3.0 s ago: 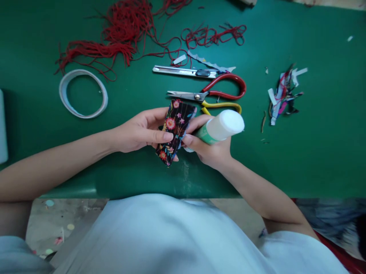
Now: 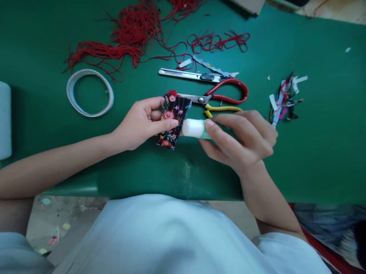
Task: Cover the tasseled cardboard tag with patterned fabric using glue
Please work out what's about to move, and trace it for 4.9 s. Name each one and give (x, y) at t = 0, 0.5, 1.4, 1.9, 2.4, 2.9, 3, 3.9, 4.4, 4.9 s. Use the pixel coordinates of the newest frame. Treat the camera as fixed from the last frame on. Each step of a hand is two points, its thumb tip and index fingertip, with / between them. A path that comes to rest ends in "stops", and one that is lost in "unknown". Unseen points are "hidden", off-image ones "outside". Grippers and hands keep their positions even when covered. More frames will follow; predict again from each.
floral fabric-covered tag with red tassel: (173, 121) (173, 122) (178, 136) (178, 141) (179, 136) (177, 135) (177, 134) (181, 133) (186, 121) (179, 121)
white and green glue stick: (202, 129) (203, 125) (213, 129) (207, 132) (210, 142) (216, 133) (215, 133) (216, 129) (227, 125) (221, 131)
left hand: (181, 123)/(180, 108) (181, 125)/(182, 108) (185, 137)/(192, 122) (182, 145)/(194, 131) (187, 146)/(184, 131) (186, 136)/(188, 123) (187, 135)/(189, 122) (185, 139)/(182, 130) (186, 136)/(185, 126) (186, 132)/(183, 119)
right hand: (199, 130)/(203, 126) (198, 131)/(202, 126) (187, 139)/(191, 124) (177, 151)/(187, 136) (182, 141)/(191, 147) (185, 138)/(188, 137) (186, 137)/(186, 135) (185, 137)/(196, 140) (198, 125)/(201, 130) (188, 134)/(196, 134)

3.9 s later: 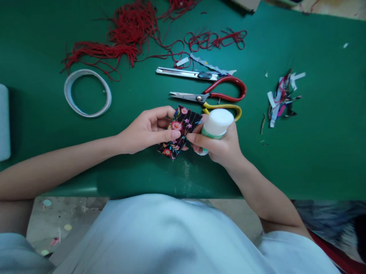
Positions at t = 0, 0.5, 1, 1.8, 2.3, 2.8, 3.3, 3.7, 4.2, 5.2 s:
floral fabric-covered tag with red tassel: (180, 132) (185, 120) (177, 120) (179, 120) (178, 120) (178, 116) (177, 115) (177, 114) (179, 123) (182, 139)
white and green glue stick: (214, 127) (225, 123) (219, 129) (203, 136) (200, 132) (199, 128) (198, 126) (207, 125) (229, 129) (213, 142)
left hand: (184, 138)/(181, 128) (184, 135)/(184, 124) (184, 130)/(181, 118) (184, 133)/(182, 120) (184, 129)/(181, 118) (182, 126)/(181, 114) (183, 123)/(180, 113) (181, 123)/(181, 114) (180, 132)/(181, 125) (180, 148)/(182, 141)
right hand: (183, 136)/(195, 138) (196, 123)/(200, 128) (186, 132)/(194, 132) (197, 130)/(199, 129) (198, 122)/(202, 126) (201, 125)/(200, 122) (202, 121)/(199, 116) (205, 123)/(207, 111) (194, 132)/(201, 128) (176, 163)/(187, 153)

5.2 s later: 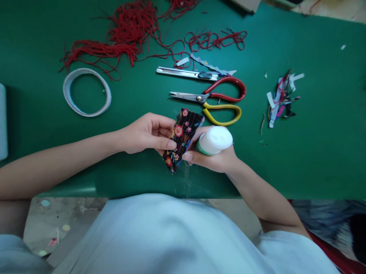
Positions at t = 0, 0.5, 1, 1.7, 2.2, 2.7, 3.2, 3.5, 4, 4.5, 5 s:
floral fabric-covered tag with red tassel: (182, 139) (184, 135) (184, 135) (183, 133) (183, 130) (185, 136) (175, 141) (172, 144) (168, 132) (165, 132) (165, 128)
white and green glue stick: (213, 142) (216, 146) (222, 145) (215, 140) (226, 139) (230, 131) (219, 134) (222, 134) (209, 131) (196, 129) (195, 129)
left hand: (180, 148)/(181, 141) (187, 151)/(179, 140) (184, 147)/(179, 138) (186, 147)/(179, 137) (183, 142)/(181, 133) (183, 148)/(183, 140) (183, 136)/(177, 130) (187, 143)/(179, 133) (186, 128)/(182, 124) (184, 126)/(181, 121) (181, 120)/(181, 120)
right hand: (176, 163)/(187, 153) (181, 151)/(195, 156) (184, 157)/(193, 152) (178, 150)/(194, 148) (188, 150)/(193, 146) (196, 131)/(202, 132) (186, 137)/(193, 139) (189, 133)/(193, 140) (192, 136)/(198, 129) (190, 135)/(196, 126) (189, 130)/(198, 132)

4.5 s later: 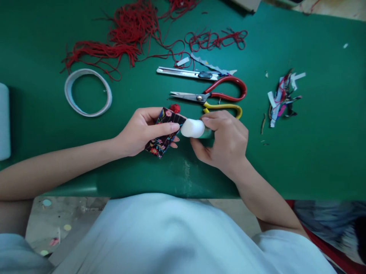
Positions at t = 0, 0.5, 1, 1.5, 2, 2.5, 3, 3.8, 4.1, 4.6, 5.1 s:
floral fabric-covered tag with red tassel: (166, 132) (166, 128) (164, 126) (164, 125) (166, 126) (163, 124) (165, 126) (164, 124) (165, 125) (166, 126) (167, 139)
white and green glue stick: (197, 129) (196, 129) (201, 126) (197, 129) (197, 128) (205, 123) (198, 127) (197, 126) (198, 126) (217, 115) (216, 135)
left hand: (185, 126)/(181, 121) (182, 119)/(181, 120) (178, 117)/(178, 123) (178, 116)/(176, 118) (177, 121)/(177, 123) (172, 116)/(176, 120) (176, 121)/(172, 127) (177, 116)/(180, 115) (179, 120)/(176, 123) (180, 118)/(183, 119) (181, 133)/(194, 125)
right hand: (190, 135)/(197, 125) (189, 130)/(198, 132) (190, 130)/(201, 130) (187, 133)/(196, 130) (187, 130)/(195, 127) (196, 126)/(204, 124) (190, 129)/(198, 124) (192, 129)/(199, 124) (190, 127)/(199, 121) (200, 120)/(214, 110) (183, 137)/(188, 137)

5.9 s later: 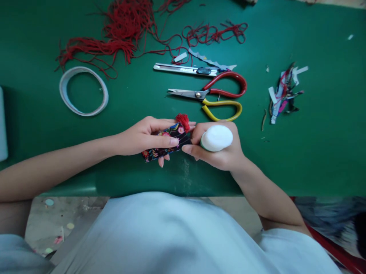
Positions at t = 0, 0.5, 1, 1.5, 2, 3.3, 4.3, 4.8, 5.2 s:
floral fabric-covered tag with red tassel: (168, 142) (167, 138) (167, 139) (168, 139) (167, 137) (167, 125) (167, 118) stops
white and green glue stick: (216, 139) (213, 132) (214, 132) (214, 132) (209, 134) (196, 133) (199, 124) (196, 125) (201, 121)
left hand: (181, 143)/(190, 139) (183, 134)/(189, 130) (183, 137)/(190, 131) (183, 138)/(187, 134) (186, 141)/(187, 133) (181, 119)/(177, 122) (180, 111)/(181, 116) (180, 115)/(177, 119) (180, 112)/(179, 115)
right hand: (178, 151)/(197, 150) (176, 141)/(192, 140) (180, 142)/(194, 141) (180, 142)/(195, 143) (176, 140)/(193, 138) (189, 140)/(195, 124) (196, 124)/(204, 128) (189, 125)/(197, 123) (198, 122)/(202, 119)

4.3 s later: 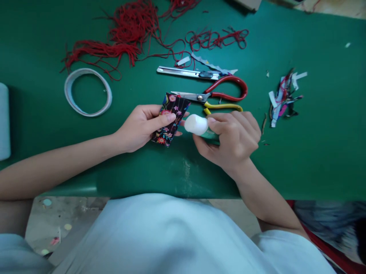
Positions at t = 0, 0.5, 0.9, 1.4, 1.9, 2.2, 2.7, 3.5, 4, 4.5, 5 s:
left hand: (182, 113)/(183, 118) (183, 117)/(179, 121) (183, 115)/(181, 117) (183, 113)/(183, 114) (179, 118)/(180, 119) (181, 113)/(178, 115) (179, 118)/(180, 108) (180, 118)/(181, 104) (178, 118)/(183, 103) stops
right hand: (198, 126)/(206, 130) (191, 127)/(199, 125) (199, 124)/(204, 121) (192, 127)/(197, 124) (192, 126)/(197, 122) (193, 125)/(198, 117) (190, 128)/(194, 121) (189, 126)/(194, 120) stops

